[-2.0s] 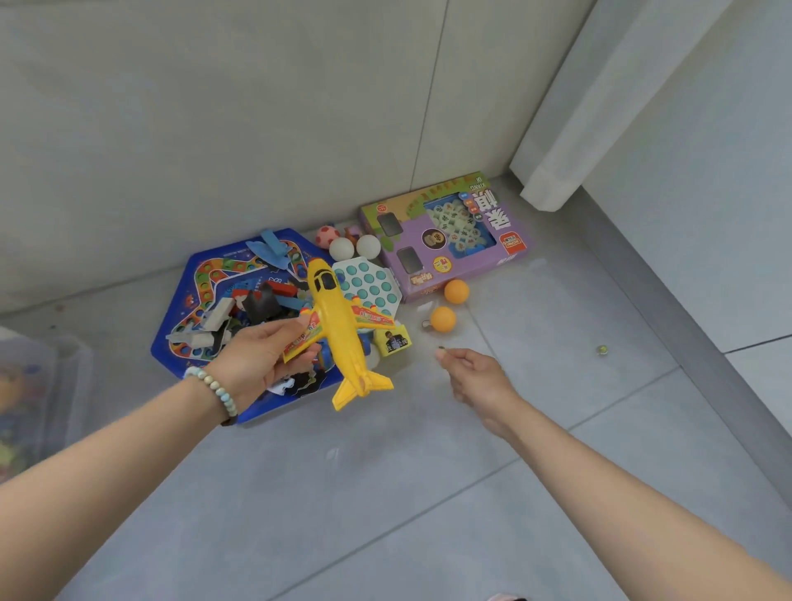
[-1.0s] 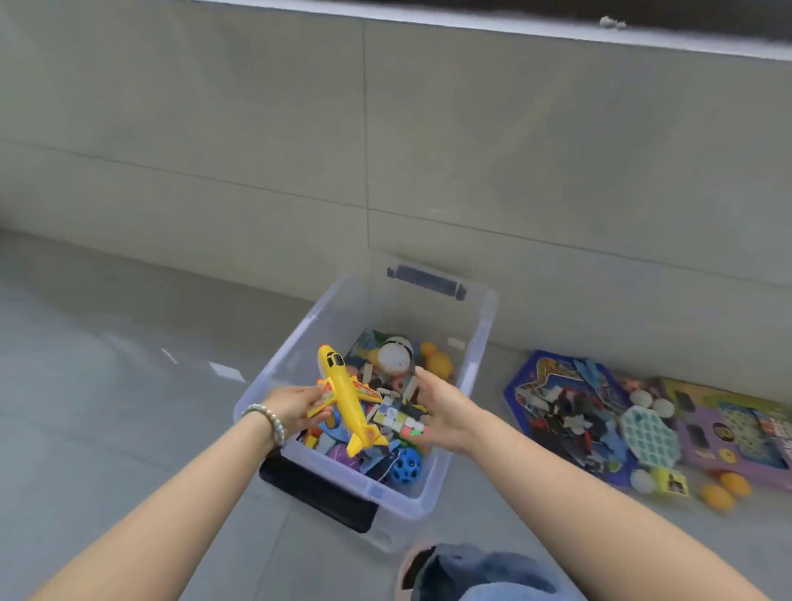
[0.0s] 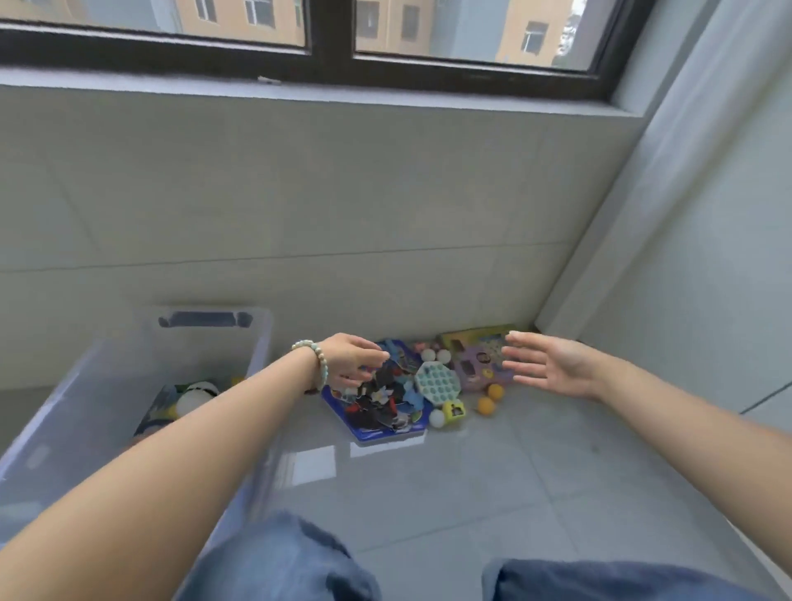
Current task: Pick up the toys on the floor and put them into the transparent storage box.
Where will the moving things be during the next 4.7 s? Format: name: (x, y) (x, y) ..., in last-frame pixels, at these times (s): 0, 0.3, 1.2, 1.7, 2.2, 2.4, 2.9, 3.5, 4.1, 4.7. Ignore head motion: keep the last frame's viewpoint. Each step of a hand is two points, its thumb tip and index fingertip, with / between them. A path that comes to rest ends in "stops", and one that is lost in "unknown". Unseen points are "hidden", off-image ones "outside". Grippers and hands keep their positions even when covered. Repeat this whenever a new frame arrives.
orange ping-pong ball: (486, 405) (486, 405) (486, 405) (491, 404) (484, 370) (424, 327) (164, 437) hidden hidden hidden
orange ping-pong ball: (496, 392) (496, 392) (496, 392) (499, 398) (497, 393) (438, 351) (185, 427) hidden hidden hidden
green glass marble: (597, 445) (597, 445) (499, 409) (447, 390) (425, 377) hidden hidden hidden hidden hidden
small yellow toy carton: (454, 410) (454, 410) (454, 410) (454, 410) (454, 410) (454, 410) (454, 410) (454, 410) (457, 411) (418, 411)
left hand: (389, 355)/(384, 355) (501, 379)/(495, 378) (514, 410)/(529, 421) (453, 371)/(463, 376) (438, 364)/(446, 369) (378, 345)/(389, 340) (102, 440)/(112, 457) (281, 351)/(279, 344) (432, 386)/(436, 407) (430, 387)/(432, 396)
right hand: (511, 336)/(500, 338) (610, 388)/(607, 387) (526, 417)/(527, 410) (483, 409)/(487, 394) (474, 371)/(476, 369) (412, 329)/(411, 332) (171, 399)/(202, 389) (382, 351)/(390, 349) (456, 398)/(465, 392) (451, 403)/(456, 399)

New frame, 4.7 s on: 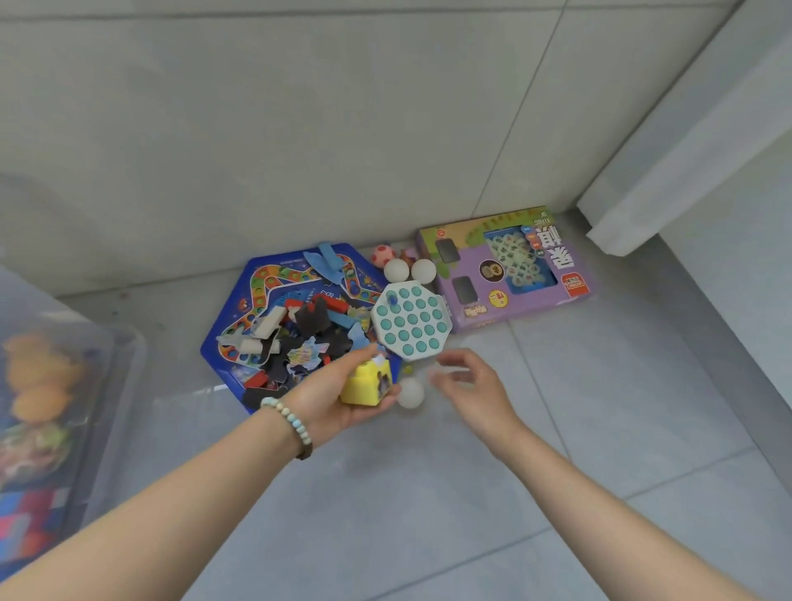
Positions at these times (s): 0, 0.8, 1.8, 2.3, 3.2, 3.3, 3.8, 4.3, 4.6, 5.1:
small yellow toy carton: (366, 382) (332, 423) (330, 404) (330, 397) (277, 378) (273, 378) (257, 376) (253, 375) (251, 375) (245, 355)
white ping-pong ball: (410, 393) (359, 384) (354, 367) (355, 362) (301, 341) (298, 342) (282, 339) (277, 338) (274, 339) (269, 317)
handful of glass marbles: hidden hidden (479, 379) (444, 353) (384, 306) hidden hidden hidden hidden (345, 267)
left hand: (383, 351)/(389, 359) (346, 364)/(364, 389) (344, 347)/(371, 370) (346, 339)/(372, 362) (276, 316)/(309, 325) (270, 317)/(301, 324) (252, 305)/(289, 318) (231, 307)/(285, 319) (237, 302)/(279, 321) (219, 289)/(262, 310)
right hand: (426, 368)/(435, 357) (417, 363)/(417, 355) (479, 362)/(469, 358) (467, 342)/(467, 361) (384, 272)/(371, 283) (369, 256)/(360, 273) (348, 283)/(356, 281) (341, 238)/(331, 251) (342, 272)/(351, 268) (331, 247)/(324, 252)

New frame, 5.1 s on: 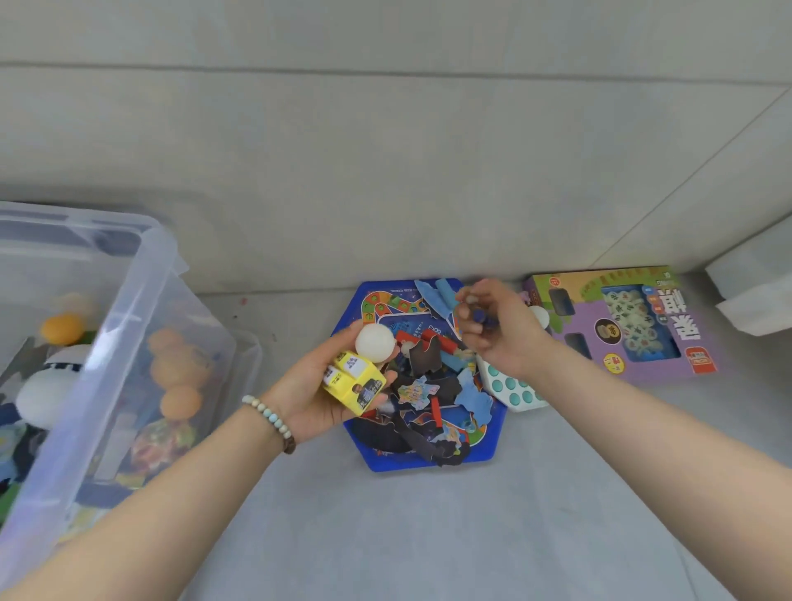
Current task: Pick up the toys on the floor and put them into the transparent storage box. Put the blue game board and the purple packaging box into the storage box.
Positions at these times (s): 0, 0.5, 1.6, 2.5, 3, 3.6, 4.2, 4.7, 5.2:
small yellow toy carton: (354, 382) outside hidden (79, 458) stops
white ping-pong ball: (375, 343) (14, 319) hidden (139, 398) stops
handful of glass marbles: (480, 317) (36, 395) hidden hidden hidden hidden hidden hidden hidden
stack of black-backed puzzle pieces: (415, 436) (415, 436) (415, 436) (415, 436) (415, 436) (422, 425) (420, 406) (421, 396) (389, 351)
left hand: (367, 329)/(393, 349) outside unknown
right hand: (466, 293)/(462, 300) (11, 324)/outside unknown

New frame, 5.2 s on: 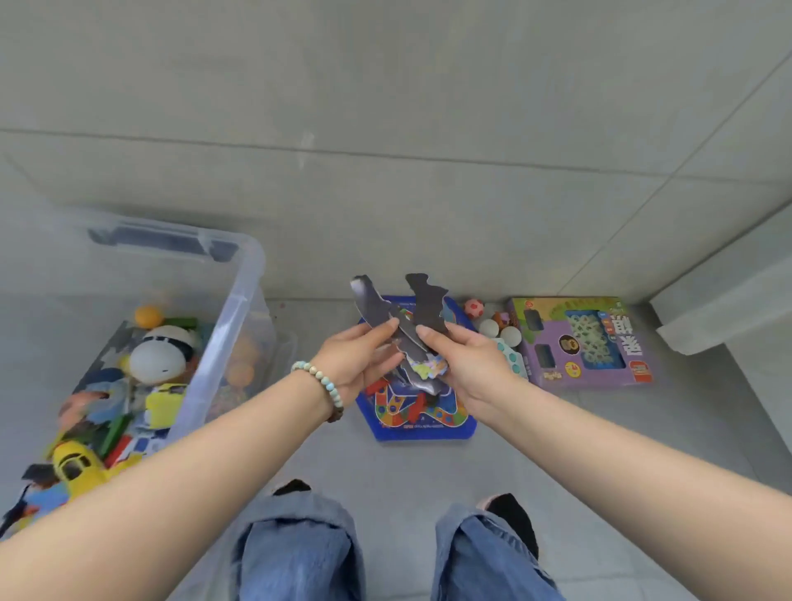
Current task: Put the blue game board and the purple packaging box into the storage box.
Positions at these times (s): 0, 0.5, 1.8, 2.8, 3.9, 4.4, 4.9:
stack of black-backed puzzle pieces: (403, 328) (36, 445) hidden hidden hidden hidden hidden
bunch of puzzle pieces and blocks: (420, 357) (420, 357) (420, 357) (413, 357) (446, 312) (62, 298) hidden
left hand: (398, 325)/(400, 324) (37, 353)/(19, 388) (333, 408)/(333, 400) (384, 380)/(370, 373) (386, 336)/(390, 355) (44, 300)/(86, 303) outside/(53, 401)
right hand: (416, 331)/(410, 326) (108, 312)/(189, 300) (428, 376)/(424, 373) (407, 367)/(434, 332) (439, 309)/(447, 317) (51, 285)/(62, 294) (176, 338)/(184, 354)

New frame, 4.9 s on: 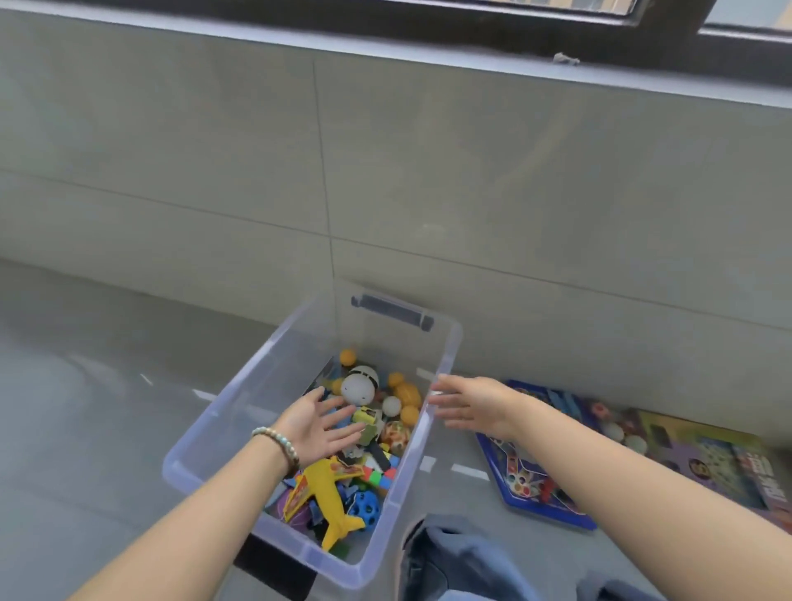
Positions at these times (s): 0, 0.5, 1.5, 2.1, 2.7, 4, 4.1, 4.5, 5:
red and black building blocks: (560, 485) (560, 485) (537, 467) (552, 472) (541, 459) (285, 432) stops
teal octagonal pop-it toy: (623, 479) (623, 479) (623, 479) (617, 469) (617, 463) (324, 409) stops
blue puzzle piece with black back: (500, 420) (499, 422) (499, 422) (499, 422) (499, 422) (499, 422) (499, 422) (501, 420) (486, 407)
left hand: (329, 389)/(346, 399) (517, 373)/(525, 383) (536, 445)/(549, 458) (564, 440)/(562, 458) (562, 446)/(567, 451) (504, 355)/(495, 350) (526, 381)/(505, 372) (511, 431)/(492, 402) (490, 396)/(489, 397)
right hand: (439, 378)/(430, 390) (594, 422)/(588, 421) (572, 459)/(570, 456) (637, 490)/(627, 499) (629, 479)/(630, 478) (539, 381)/(543, 379) (554, 393)/(561, 388) (550, 424)/(559, 412) (536, 432)/(534, 421)

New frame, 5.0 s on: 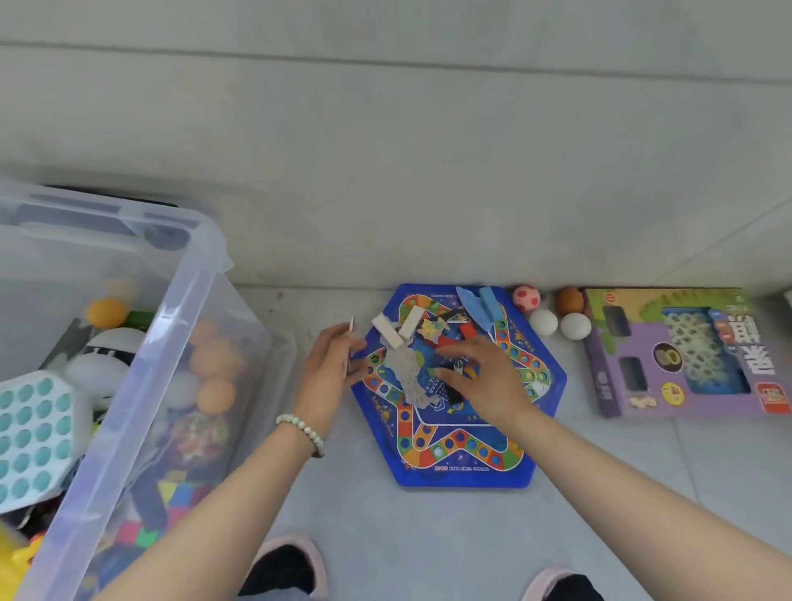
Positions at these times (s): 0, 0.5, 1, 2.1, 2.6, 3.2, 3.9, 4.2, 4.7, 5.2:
blue puzzle piece with black back: (349, 348) (341, 363) (358, 366) hidden (209, 348) stops
red building blocks: (468, 331) (468, 331) (468, 331) (468, 331) (454, 335) (453, 337) (477, 347) (475, 350) (451, 362) (442, 364)
gray puzzle piece: (407, 374) (407, 374) (407, 374) (407, 374) (407, 374) (407, 374) (407, 374) (389, 390) (395, 381) (364, 348)
white building block: (387, 331) (387, 331) (387, 331) (387, 331) (393, 336) (396, 336) (398, 336) (399, 341) (362, 370) (341, 362)
left hand: (353, 330)/(355, 328) (328, 347)/(364, 342) (342, 344)/(368, 341) (316, 235)/(282, 173) (410, 332)/(392, 300) (420, 339)/(408, 321) (412, 340)/(409, 322) (409, 347)/(403, 318) (402, 382)/(345, 329) (380, 367)/(355, 352)
right hand: (435, 367)/(433, 348) (423, 367)/(428, 345) (431, 363)/(427, 350) (424, 294)/(437, 275) (420, 341)/(435, 309) (442, 341)/(439, 324) (472, 335)/(470, 325) (472, 337)/(470, 326) (445, 349)/(443, 337) (439, 350)/(436, 338)

